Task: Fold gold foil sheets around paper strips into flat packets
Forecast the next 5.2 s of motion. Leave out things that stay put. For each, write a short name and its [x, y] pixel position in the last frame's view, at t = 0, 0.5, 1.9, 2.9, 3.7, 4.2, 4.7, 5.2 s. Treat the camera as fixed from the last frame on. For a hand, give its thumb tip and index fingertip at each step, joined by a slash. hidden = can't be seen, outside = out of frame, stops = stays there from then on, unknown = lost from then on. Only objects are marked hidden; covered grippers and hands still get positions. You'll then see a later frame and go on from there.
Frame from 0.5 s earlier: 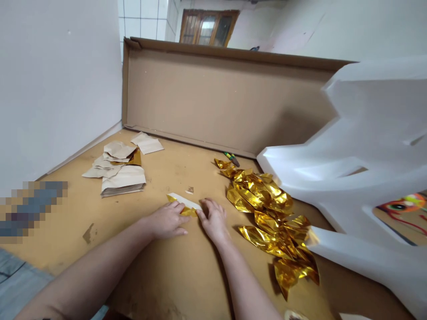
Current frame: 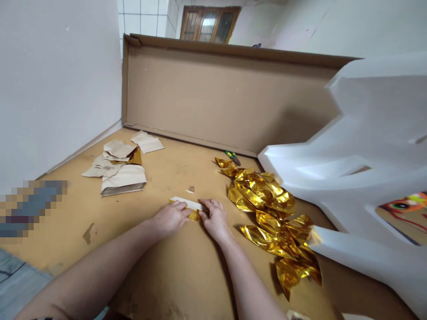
gold foil sheet with paper backing: [191, 209] [188, 208] [189, 209] [186, 200] stops
left hand: [187, 218]/[190, 215] [175, 203]/[181, 200] [179, 209]/[178, 212] [182, 208]/[180, 207] [191, 223]/[195, 207] [192, 224]/[194, 207] [191, 223]/[192, 209] [173, 203]/[181, 200]
right hand: [202, 211]/[195, 200] [201, 211]/[195, 205] [203, 211]/[196, 211] [189, 213]/[189, 204] [191, 210]/[191, 200] [191, 209]/[194, 200] [191, 208]/[193, 198] [182, 214]/[183, 201]

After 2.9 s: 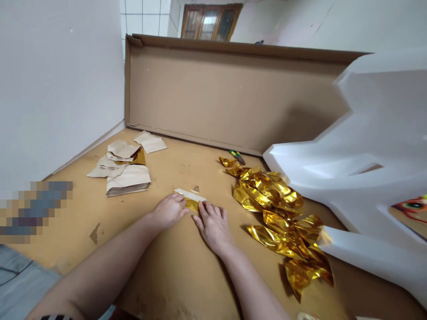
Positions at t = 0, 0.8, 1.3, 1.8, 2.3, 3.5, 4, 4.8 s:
left hand: [187, 210]/[185, 208] [197, 225]/[200, 208] [198, 226]/[199, 209] [197, 225]/[198, 210] [178, 205]/[186, 201] [179, 201]/[181, 205] [176, 199]/[180, 197] [175, 200]/[177, 204]
right hand: [194, 214]/[195, 205] [197, 211]/[196, 201] [197, 211]/[199, 201] [197, 209]/[199, 200] [187, 215]/[188, 203] [185, 215]/[184, 206] [205, 207]/[200, 198] [204, 208]/[198, 211]

